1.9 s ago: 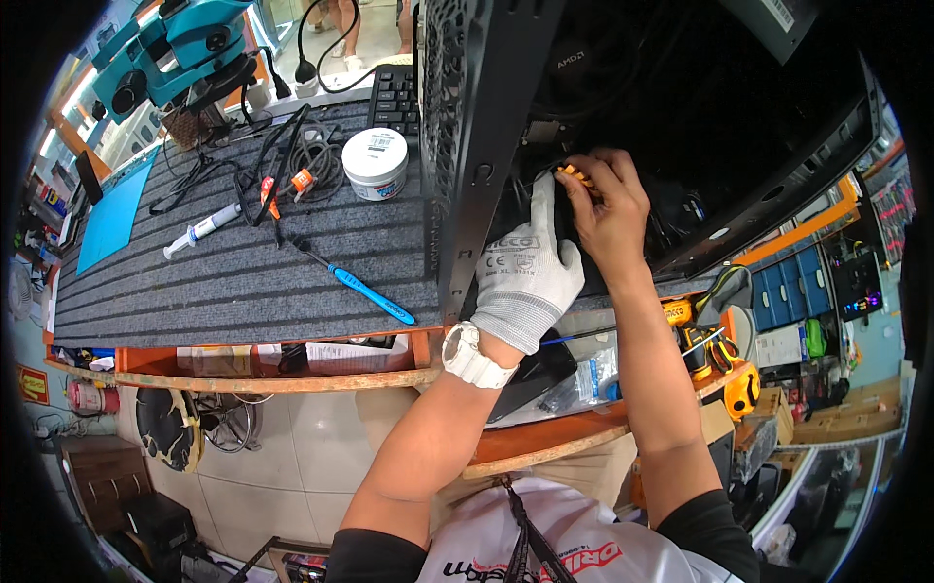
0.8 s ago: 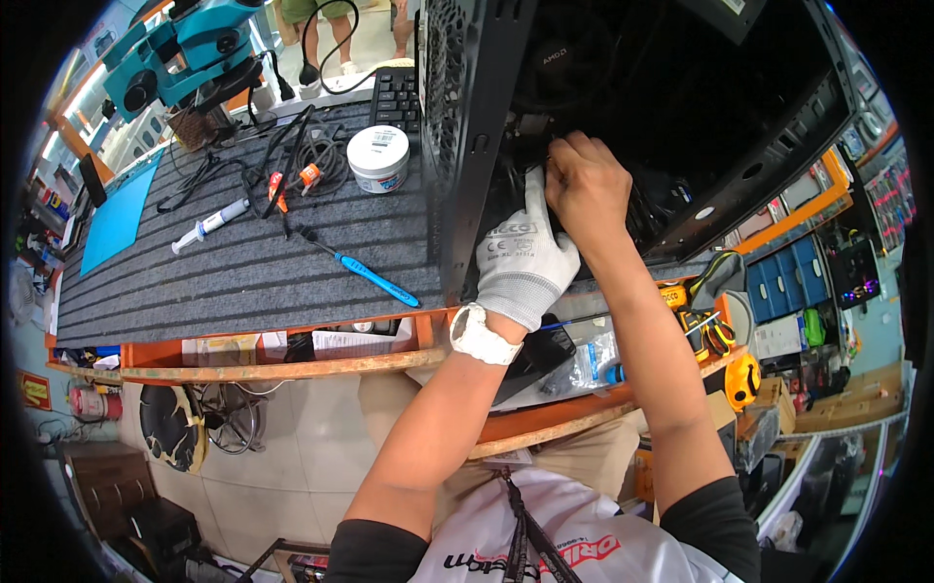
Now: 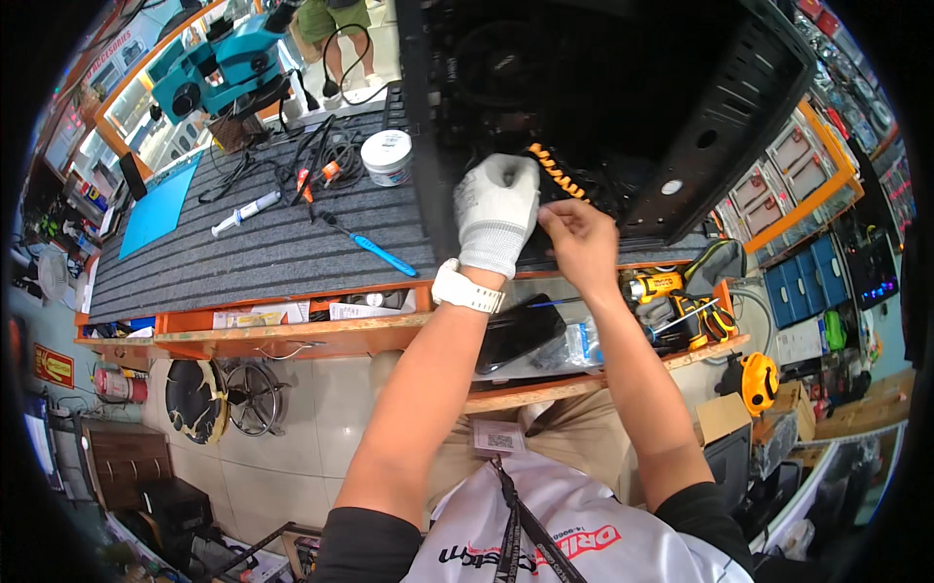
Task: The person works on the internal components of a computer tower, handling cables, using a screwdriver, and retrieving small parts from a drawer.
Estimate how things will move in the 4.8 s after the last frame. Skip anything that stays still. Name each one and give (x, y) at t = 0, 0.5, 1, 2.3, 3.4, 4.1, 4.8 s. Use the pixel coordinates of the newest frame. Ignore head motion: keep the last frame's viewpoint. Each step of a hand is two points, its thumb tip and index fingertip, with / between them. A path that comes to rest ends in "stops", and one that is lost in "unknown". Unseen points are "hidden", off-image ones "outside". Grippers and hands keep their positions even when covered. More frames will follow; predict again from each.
black cable bundle with orange spiral wrap: (558, 173) (566, 175) (569, 174) (551, 164) (551, 161) (546, 162) (542, 158)
left hand: (525, 163)/(519, 164) (441, 186)/(373, 142) (442, 211)/(417, 160) (559, 219)/(570, 202) (588, 198)/(588, 188) stops
right hand: (541, 211)/(546, 207) (533, 146)/(524, 150) (535, 148)/(531, 150) (581, 224)/(586, 217) (660, 308)/(659, 294) (658, 317)/(658, 304) (692, 250)/(699, 235)

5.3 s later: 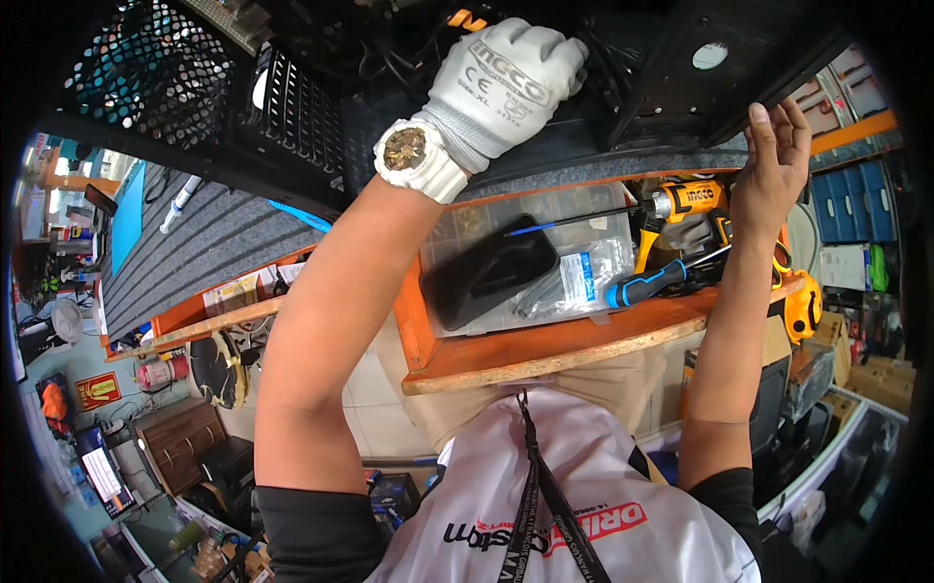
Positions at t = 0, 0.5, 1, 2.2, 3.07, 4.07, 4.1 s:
black cable bundle with orange spiral wrap: (474, 23) (471, 25) (476, 24) (472, 22) (518, 42) (488, 32) (487, 30)
left hand: (570, 74)/(572, 54) (566, 77)/(580, 62) (575, 70)/(571, 53) (552, 76)/(558, 45) (538, 131)/(554, 87) (579, 77)/(572, 64) (577, 75)/(570, 63)
right hand: (759, 106)/(776, 93) (754, 112)/(775, 96) (757, 114)/(776, 95) (758, 117)/(773, 94) (547, 119)/(551, 92) (666, 207)/(676, 188) (681, 201)/(690, 182)

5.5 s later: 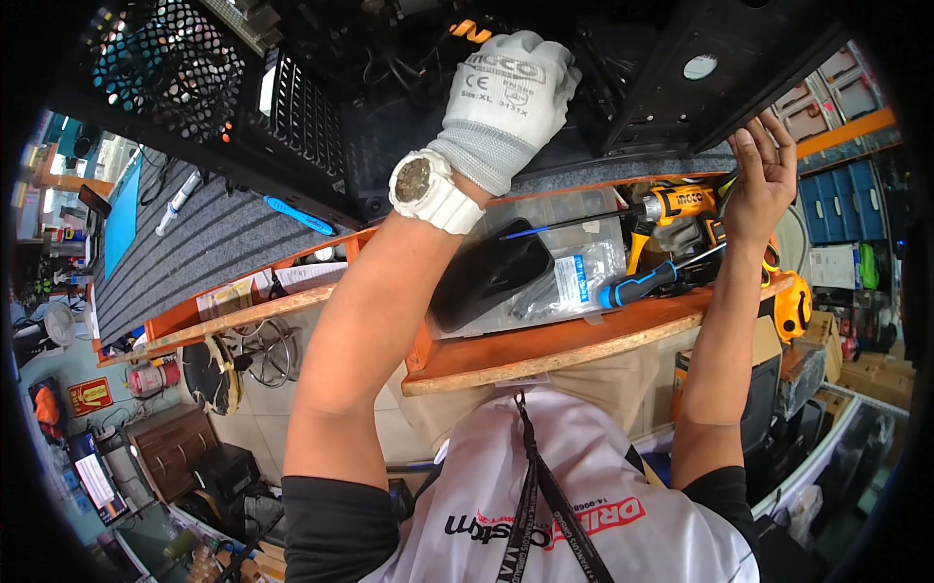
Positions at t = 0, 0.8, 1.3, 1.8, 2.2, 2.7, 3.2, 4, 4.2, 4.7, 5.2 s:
left hand: (566, 75)/(561, 62) (559, 90)/(539, 79) (560, 78)/(557, 73) (568, 74)/(562, 71) (570, 71)/(553, 72) (572, 69)/(550, 66) (564, 89)/(550, 77) (526, 82)/(543, 59) (539, 85)/(552, 62) (555, 104)/(563, 79) (556, 109)/(556, 77)
right hand: (742, 132)/(760, 112) (751, 137)/(758, 113) (753, 138)/(759, 114) (756, 140)/(761, 114) (757, 140)/(762, 113) (758, 140)/(764, 114) (758, 141)/(763, 113) (739, 142)/(755, 113) (740, 143)/(755, 113) (603, 132)/(608, 100) (592, 115)/(601, 101)

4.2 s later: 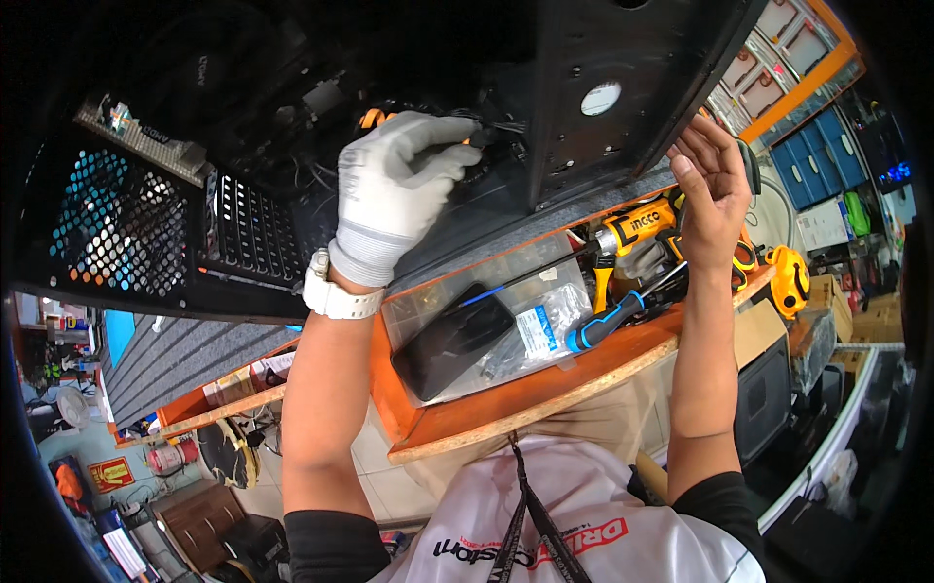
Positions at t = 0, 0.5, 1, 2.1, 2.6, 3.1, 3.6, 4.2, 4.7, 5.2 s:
black cable bundle with orange spiral wrap: (382, 120) (390, 120) (391, 116) (377, 114) (380, 116) (376, 114) (379, 114) (396, 107) (390, 110) (389, 109)
left hand: (456, 157)/(465, 130) (469, 177)/(471, 150) (468, 184)/(462, 151) (466, 169)/(465, 156) (466, 180)/(462, 167) (483, 174)/(471, 153) (485, 163)/(485, 150) (475, 146)/(491, 123) (474, 149)/(488, 125) (483, 151)/(497, 130)
right hand: (678, 156)/(691, 116) (519, 196)/(513, 165) (506, 179)/(512, 163) (502, 185)/(510, 164) (514, 174)/(507, 166) (517, 155)/(530, 178) (515, 176)/(526, 197) (680, 259)/(685, 250) (682, 251)/(688, 238) (685, 228)/(700, 200)

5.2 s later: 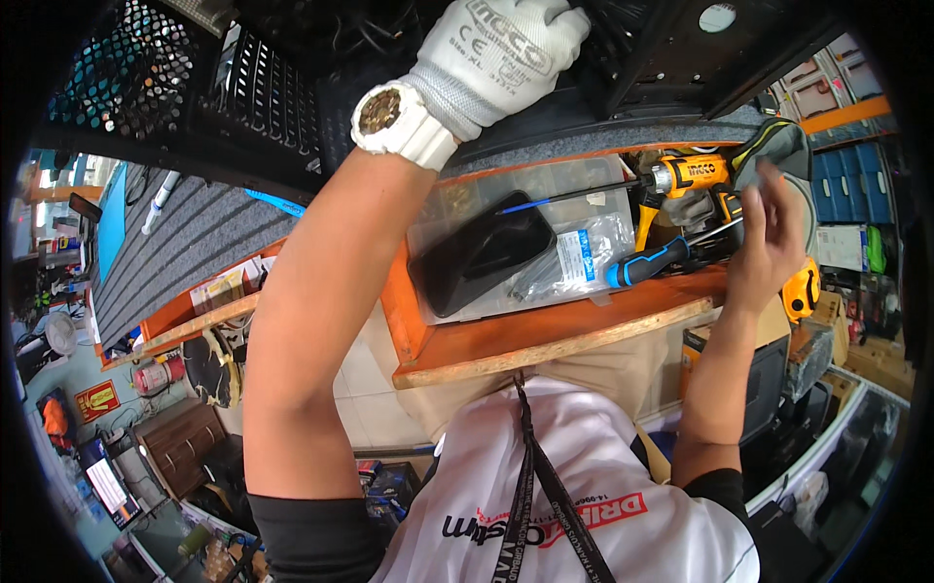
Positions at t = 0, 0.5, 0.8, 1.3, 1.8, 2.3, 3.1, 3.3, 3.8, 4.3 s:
blue-handled brush: (264, 198) (264, 198) (264, 198) (264, 198) (242, 194) (613, 137) (587, 74) (588, 73) (593, 86) (601, 112)
left hand: (558, 41)/(578, 22) (564, 42)/(575, 17) (393, 277)/(387, 260) (298, 218)/(273, 200) (166, 238)/(172, 239) (238, 245)/(232, 236) (242, 250)/(231, 238) stops
right hand: (749, 181)/(768, 158) (719, 92)/(751, 69) (714, 180)/(741, 152) (370, 304)/(366, 256) (281, 221)/(274, 195) (626, 193)/(636, 141) (627, 149)/(613, 93) (635, 153)/(621, 93) (641, 149)/(626, 101) (628, 171)/(606, 100)

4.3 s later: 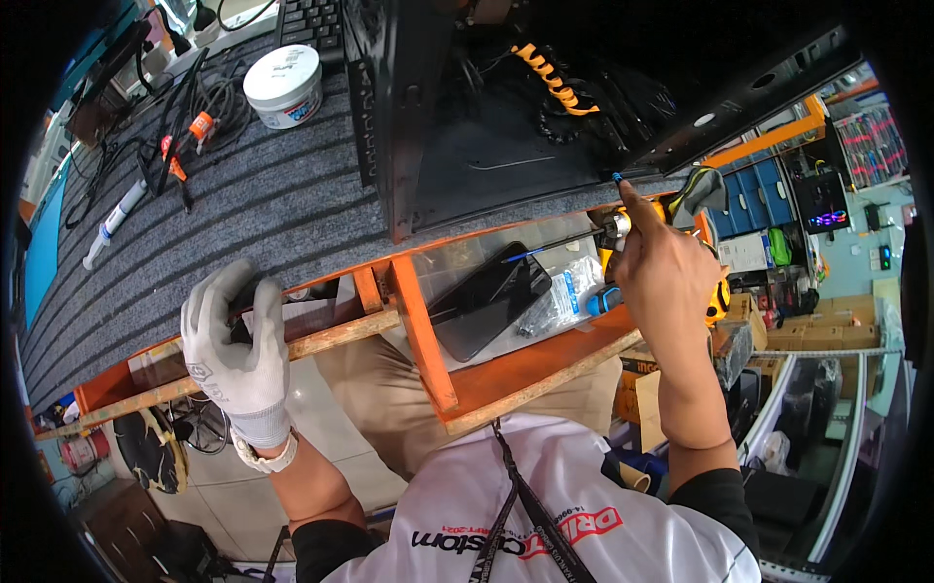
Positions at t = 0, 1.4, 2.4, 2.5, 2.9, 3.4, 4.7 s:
blue-handled brush: (617, 178) (624, 170) (515, 161) (499, 178) (478, 138) (501, 248) hidden
left hand: (265, 289)/(243, 268) (262, 288)/(243, 271) (261, 278)/(244, 272) (261, 280)/(244, 274) (260, 279)/(245, 272) (256, 292)/(251, 290) (245, 228)/(204, 207)
right hand: (632, 220)/(621, 169) (634, 232)/(629, 178) (553, 236)/(527, 217) (555, 220)/(532, 202) (520, 200)/(506, 182) (569, 258)/(551, 259) (546, 408)/(537, 383)

